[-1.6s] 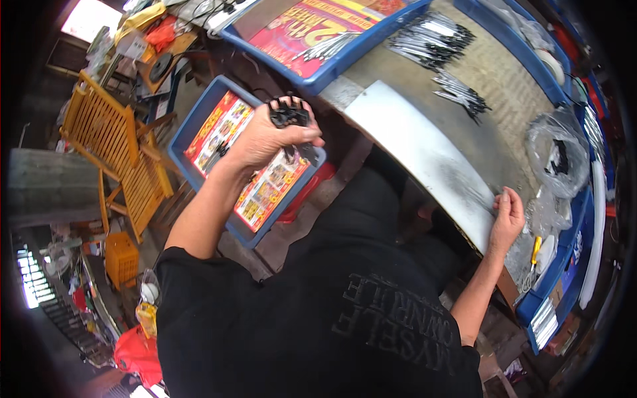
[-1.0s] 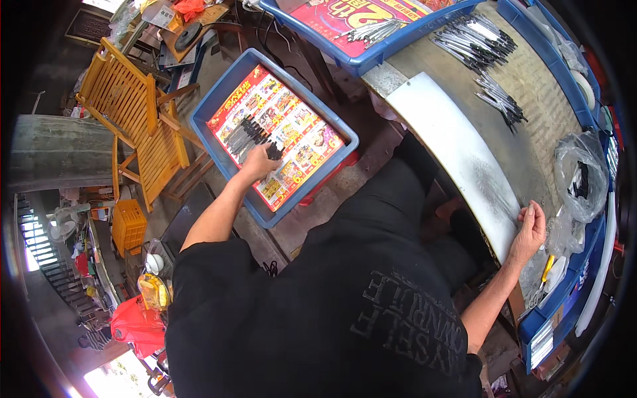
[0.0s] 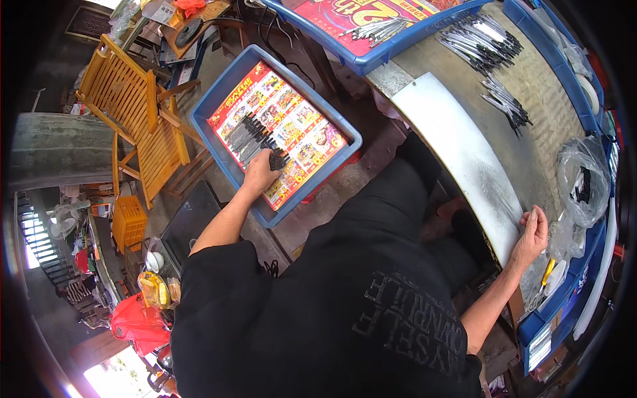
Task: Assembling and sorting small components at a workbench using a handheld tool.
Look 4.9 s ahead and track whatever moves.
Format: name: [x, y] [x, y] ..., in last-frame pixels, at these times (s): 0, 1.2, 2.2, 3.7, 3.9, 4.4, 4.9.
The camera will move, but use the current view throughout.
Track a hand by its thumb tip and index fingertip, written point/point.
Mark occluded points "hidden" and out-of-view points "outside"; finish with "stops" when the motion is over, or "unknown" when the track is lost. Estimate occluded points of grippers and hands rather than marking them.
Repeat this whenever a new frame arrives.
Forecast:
left hand: [280, 171]/[272, 154] [275, 169]/[263, 148] [279, 169]/[267, 146] [283, 165]/[285, 151] [286, 164]/[289, 150] [290, 168]/[290, 157] [311, 151]/[312, 136]

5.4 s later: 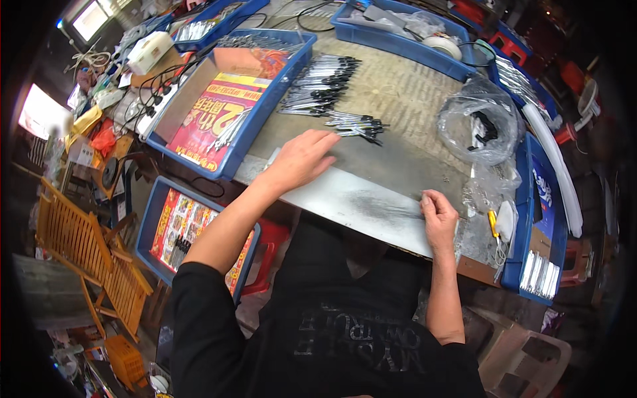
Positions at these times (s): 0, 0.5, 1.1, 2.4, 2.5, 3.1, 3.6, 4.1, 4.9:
bundle of black and clear pens: [355, 125] [363, 128] [367, 129] [371, 135] [372, 134] [370, 134] [363, 129] [375, 132] [317, 144]
left hand: [329, 158]/[335, 136] [355, 133]/[365, 116] [361, 134]/[365, 122] [387, 141]/[382, 125] [386, 142]/[383, 129] [384, 140]/[381, 132] [380, 134]/[372, 130] [391, 138]/[382, 130] [342, 148]/[332, 142]

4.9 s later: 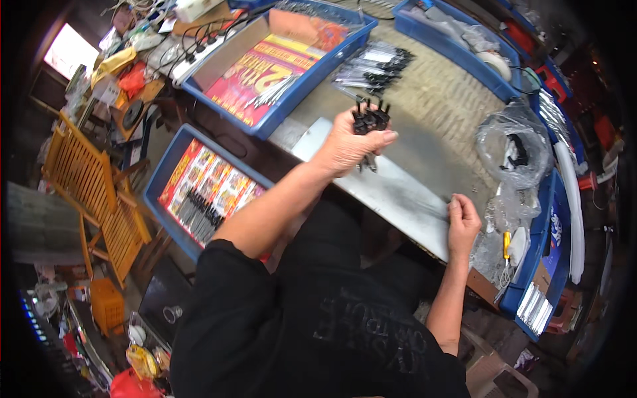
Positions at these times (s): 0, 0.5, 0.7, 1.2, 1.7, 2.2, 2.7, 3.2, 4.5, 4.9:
bundle of black and clear pens: [369, 123] [206, 199] [213, 225] [223, 239] stops
left hand: [394, 133]/[384, 125] [232, 192]/[224, 189] [232, 225]/[225, 218] [238, 240]/[230, 232] [238, 243]/[227, 231] [242, 250]/[228, 231] [237, 245]/[223, 230] [235, 244]/[219, 228] [215, 226]/[212, 220] [214, 227]/[210, 221]

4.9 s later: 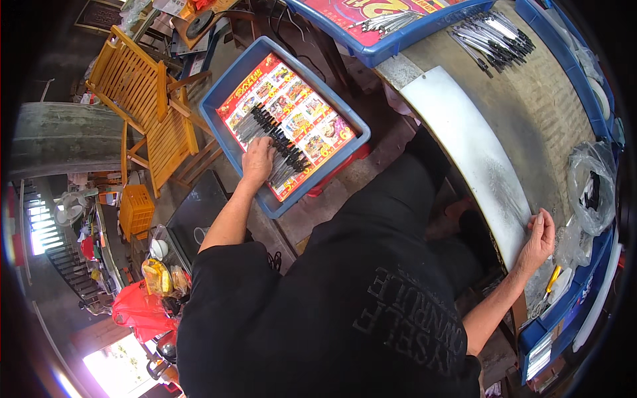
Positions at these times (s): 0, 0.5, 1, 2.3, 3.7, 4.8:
left hand: [274, 150]/[271, 142] [278, 146]/[275, 138] [282, 144]/[281, 137] [479, 180]/[480, 177] [499, 195]/[498, 193] [501, 205]/[502, 203]

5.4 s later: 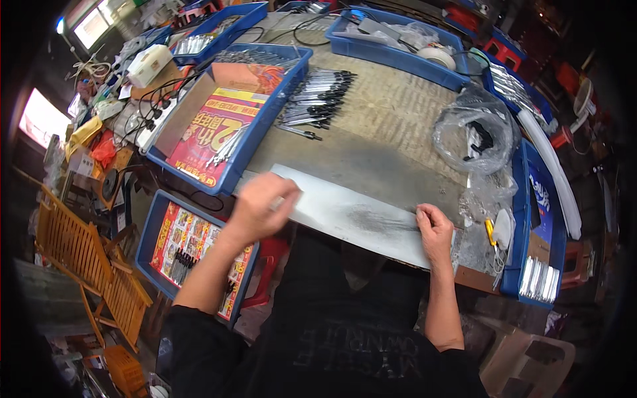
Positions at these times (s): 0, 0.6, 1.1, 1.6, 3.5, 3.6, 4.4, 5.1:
blue corded electric screwdriver: hidden hidden hidden hidden [172, 239] [181, 244] [473, 306] [506, 319]
left hand: [291, 192]/[292, 190] [157, 127]/[154, 125] [169, 121]/[168, 120] [170, 129]/[174, 124] [192, 273]/[183, 246] [200, 276]/[190, 247] [418, 312]/[435, 291] [474, 207]/[485, 209]
right hand: [419, 212]/[420, 208] [429, 211]/[428, 208] [433, 215]/[432, 213] [429, 217]/[430, 215] [410, 216]/[412, 209] [406, 219]/[408, 212] [456, 313]/[470, 286] [492, 329]/[507, 307]

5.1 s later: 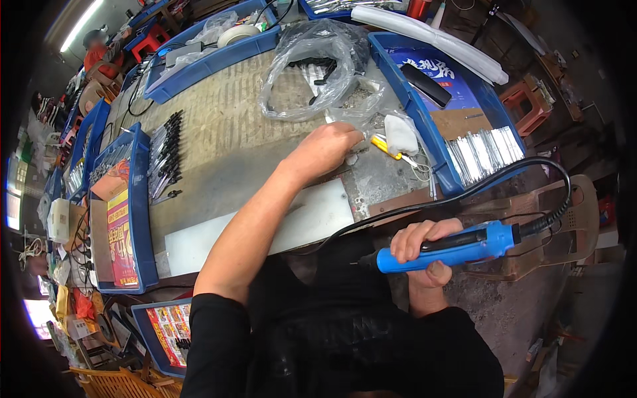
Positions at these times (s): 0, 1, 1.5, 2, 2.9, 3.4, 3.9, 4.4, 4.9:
blue corded electric screwdriver: [443, 248] [430, 243] [426, 241] [424, 240] [426, 241] [426, 243] [427, 245] [422, 247] [415, 247]
left hand: [345, 143]/[360, 136] [348, 143]/[349, 135] [352, 140]/[353, 132] [354, 139]/[354, 135] [358, 137]/[360, 136] [362, 134]/[360, 135] [364, 132]/[360, 131] [333, 130]/[330, 131] [245, 131]/[243, 131]
right hand: [428, 270]/[437, 232] [414, 269]/[416, 231] [411, 267]/[414, 228] [411, 266]/[413, 228] [415, 264]/[419, 227] [416, 264]/[419, 227] [418, 266]/[422, 228] [414, 269]/[417, 228] [410, 267]/[410, 230]

